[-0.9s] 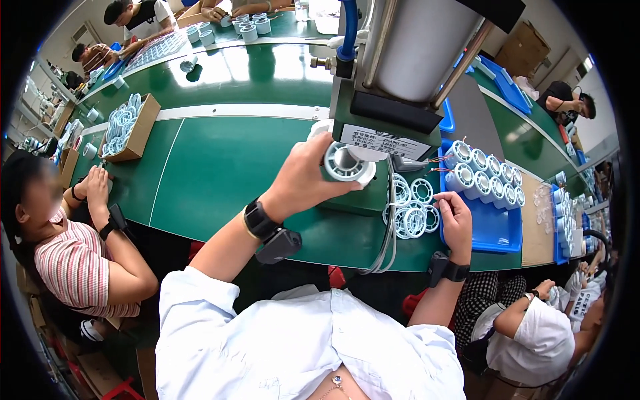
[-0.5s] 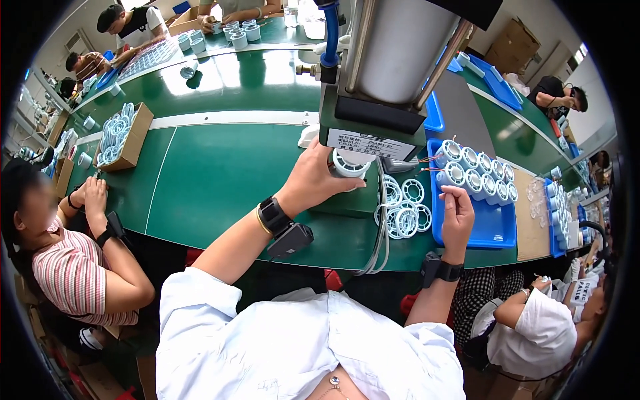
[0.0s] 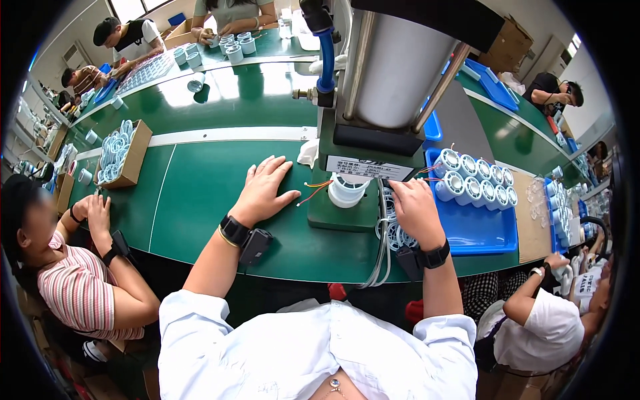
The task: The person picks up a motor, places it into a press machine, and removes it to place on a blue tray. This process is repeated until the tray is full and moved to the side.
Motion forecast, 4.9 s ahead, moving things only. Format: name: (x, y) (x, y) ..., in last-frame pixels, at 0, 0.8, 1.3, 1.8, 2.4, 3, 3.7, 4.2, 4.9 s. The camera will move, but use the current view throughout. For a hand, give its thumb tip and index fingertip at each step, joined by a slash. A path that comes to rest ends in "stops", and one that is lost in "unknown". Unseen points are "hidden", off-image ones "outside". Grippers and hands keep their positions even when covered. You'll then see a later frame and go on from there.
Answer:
light blue cylindrical motor: (349, 185) (414, 180) (508, 221) stops
light blue cylindrical motor: hidden (152, 191) (148, 186) (246, 174) (347, 179) (347, 182) (430, 186) (495, 210) (498, 219)
light blue cylindrical motor: hidden hidden hidden hidden hidden hidden hidden (214, 156) (237, 150)
left hand: (294, 191)/(285, 164) (280, 196)/(280, 167) (161, 187)/(148, 169) (256, 189)/(246, 166) (352, 200)/(342, 172) (297, 185)/(291, 159) (286, 188)/(286, 162) (290, 188)/(289, 161) (243, 161)/(234, 143)
right hand: (394, 194)/(392, 180) (400, 194)/(421, 161) (509, 221)/(525, 212) (449, 215)/(459, 193) (418, 216)/(418, 195) (395, 188)/(389, 175) (421, 202)/(442, 174) (489, 214)/(506, 202) (438, 206)/(435, 197)

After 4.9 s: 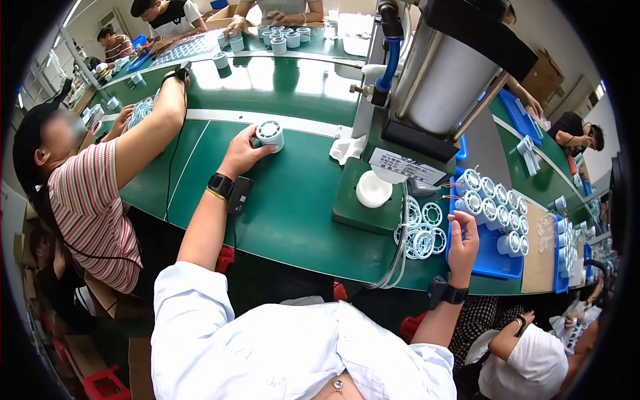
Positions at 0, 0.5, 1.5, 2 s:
light blue cylindrical motor: (270, 135) (364, 173) (374, 182) (405, 181)
left hand: (274, 147)/(268, 129) (366, 192)/(361, 161) (320, 172)/(316, 153) (315, 177)/(316, 157)
right hand: (455, 220)/(454, 212) (453, 221)/(451, 214) (413, 199)/(415, 179) (395, 185)/(407, 156)

